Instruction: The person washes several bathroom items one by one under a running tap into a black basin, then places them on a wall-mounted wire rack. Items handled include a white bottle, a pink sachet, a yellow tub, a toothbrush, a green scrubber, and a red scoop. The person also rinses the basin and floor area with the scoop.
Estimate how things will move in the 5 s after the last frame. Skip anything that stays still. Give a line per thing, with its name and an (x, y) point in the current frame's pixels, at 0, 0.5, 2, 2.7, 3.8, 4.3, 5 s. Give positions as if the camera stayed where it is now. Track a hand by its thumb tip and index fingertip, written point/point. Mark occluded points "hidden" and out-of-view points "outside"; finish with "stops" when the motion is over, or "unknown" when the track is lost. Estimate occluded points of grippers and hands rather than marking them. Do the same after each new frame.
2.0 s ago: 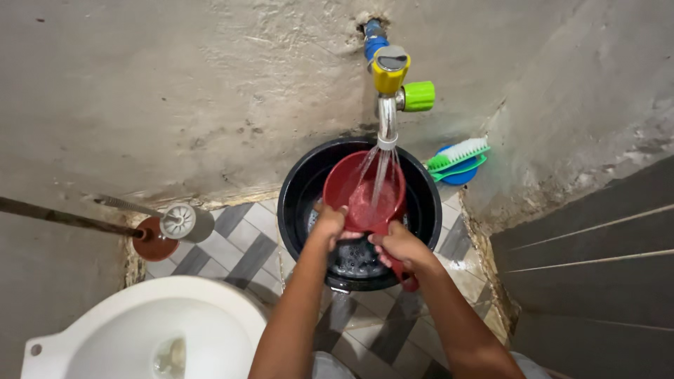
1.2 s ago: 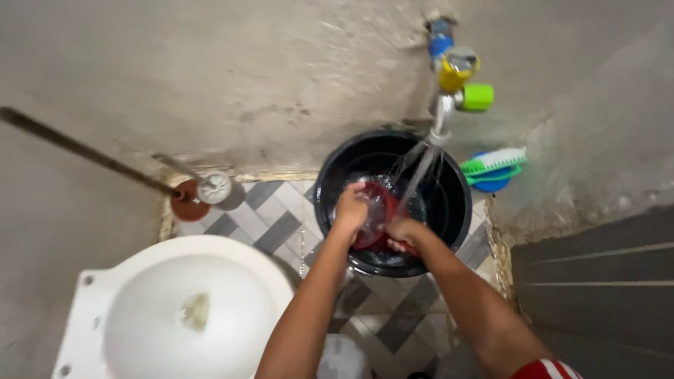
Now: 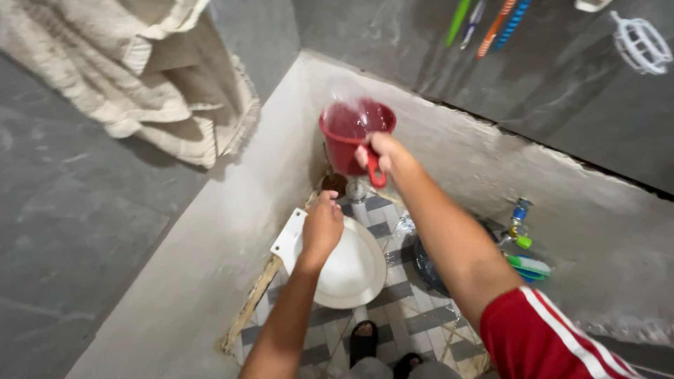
red plastic water scoop: (357, 135) (409, 202) (549, 248) (523, 287) outside (320, 372) (241, 329)
left hand: (336, 206)/(333, 195) (364, 228)/(366, 220) (492, 266)/(492, 258) (459, 290)/(459, 284) outside outside outside
right hand: (363, 141)/(363, 147) (418, 227)/(418, 235) (558, 252)/(558, 255) (545, 327)/(543, 328) outside (327, 365)/(325, 371) (264, 324)/(275, 326)

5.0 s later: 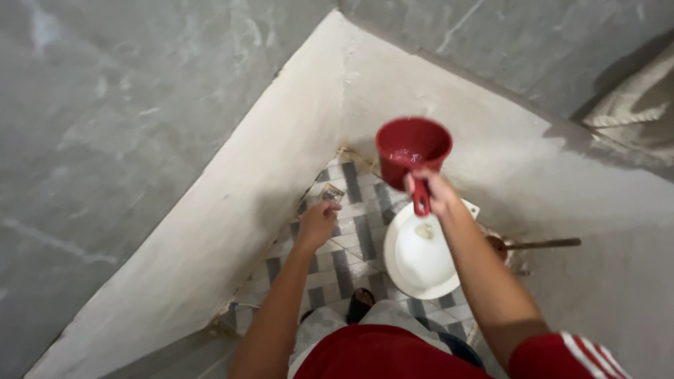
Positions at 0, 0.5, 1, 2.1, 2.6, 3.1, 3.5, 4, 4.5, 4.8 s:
red plastic water scoop: (414, 153) (351, 242) (243, 262) (284, 251) (294, 188) (298, 229) (293, 240) (298, 244) (317, 240) (325, 237)
blue and white toothbrush: hidden hidden hidden (252, 305) (252, 305) (252, 305) (252, 305) (252, 305) (250, 302) (262, 289)
left hand: (333, 212)/(337, 208) (259, 283)/(260, 278) (233, 304)/(235, 299) (213, 338)/(217, 330) (262, 296)/(265, 290) (280, 287)/(280, 289) (280, 309)/(280, 313) (270, 311)/(267, 316) (270, 312)/(266, 317) (276, 305)/(272, 308)
right hand: (416, 172)/(413, 182) (355, 253)/(353, 254) (284, 261)/(284, 267) (302, 248)/(299, 251) (298, 228)/(302, 213) (312, 252)/(312, 249) (312, 258)/(315, 260) (327, 266)/(328, 259) (342, 268)/(342, 261) (345, 268)/(347, 263)

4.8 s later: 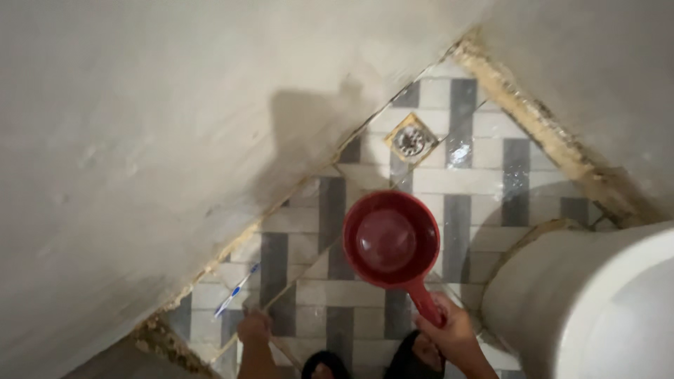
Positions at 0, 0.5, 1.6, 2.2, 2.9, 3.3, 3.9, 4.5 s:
red plastic water scoop: (392, 241) (390, 223) outside outside outside stops
blue and white toothbrush: (236, 291) hidden outside outside outside outside outside outside
left hand: (261, 310)/(253, 310) (287, 281)/(278, 272) outside outside outside outside outside outside
right hand: (416, 317)/(418, 301) (411, 304)/(414, 287) outside outside outside outside outside outside

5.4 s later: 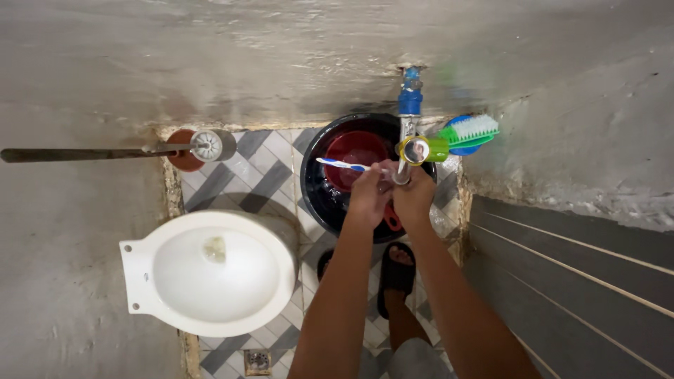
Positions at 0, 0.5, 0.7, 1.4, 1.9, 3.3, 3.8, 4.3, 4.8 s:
blue and white toothbrush: (356, 167) (359, 178) (362, 170) (354, 160) (358, 153) (378, 170) (391, 172) (386, 174) (390, 167)
left hand: (374, 165)/(389, 164) (381, 175)/(391, 176) (382, 172)/(391, 173) (378, 167)/(384, 167) (371, 163)/(381, 160) (372, 171)/(373, 181) (388, 186)/(387, 185) (381, 185)/(382, 188) (383, 175)/(389, 166)
right hand: (393, 172)/(394, 165) (389, 178)/(400, 168) (391, 170)/(408, 157) (390, 166)/(403, 155) (390, 181)/(383, 167) (389, 174)/(392, 163) (382, 174)/(397, 166) stops

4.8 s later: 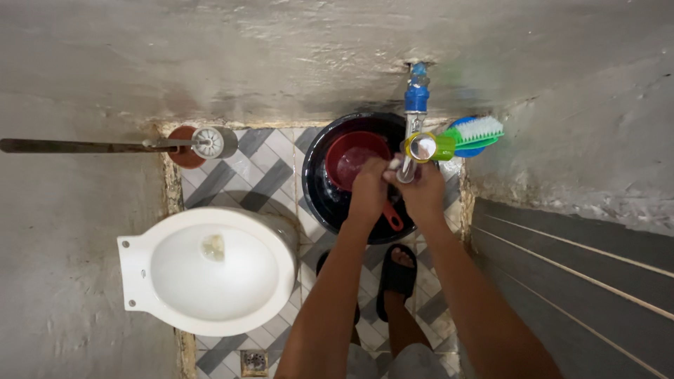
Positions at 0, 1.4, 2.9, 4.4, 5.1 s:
blue and white toothbrush: (393, 165) (473, 224) hidden hidden hidden
left hand: (385, 174)/(391, 165) (408, 236)/(392, 214) unknown
right hand: (388, 172)/(400, 160) (484, 253)/(487, 235) unknown

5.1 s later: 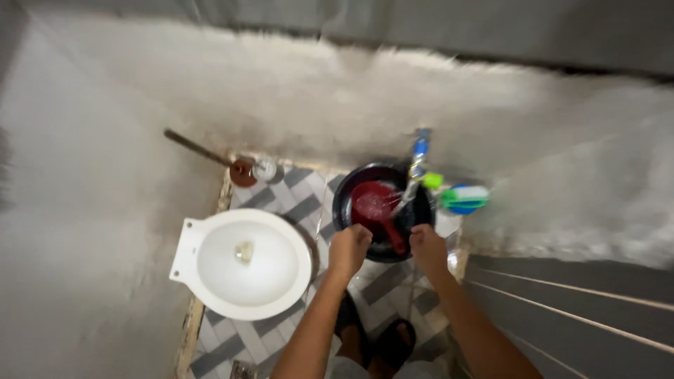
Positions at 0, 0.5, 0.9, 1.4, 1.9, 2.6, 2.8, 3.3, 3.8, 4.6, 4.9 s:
red plastic water scoop: (374, 205) (372, 207) (385, 213) (348, 207) (328, 195) (442, 311) (473, 317) (453, 325) (405, 235) (374, 224) (371, 241)
left hand: (368, 237)/(369, 234) (336, 258)/(338, 258) (328, 248)/(329, 247) (308, 249)/(309, 249) (290, 258)/(291, 259) (325, 320)/(325, 315) (335, 331)/(333, 329) (338, 355)/(341, 352) (334, 331)/(335, 328) (332, 297)/(334, 294) (344, 334)/(345, 335)
right hand: (413, 234)/(416, 229) (390, 246)/(396, 246) (371, 240)/(380, 239) (376, 245)/(382, 254) (328, 213)/(342, 223) (469, 325)/(469, 332) (478, 300)/(475, 305) (475, 328)/(474, 338) (413, 276)/(415, 270) (401, 236)/(400, 232) (432, 264)/(424, 260)

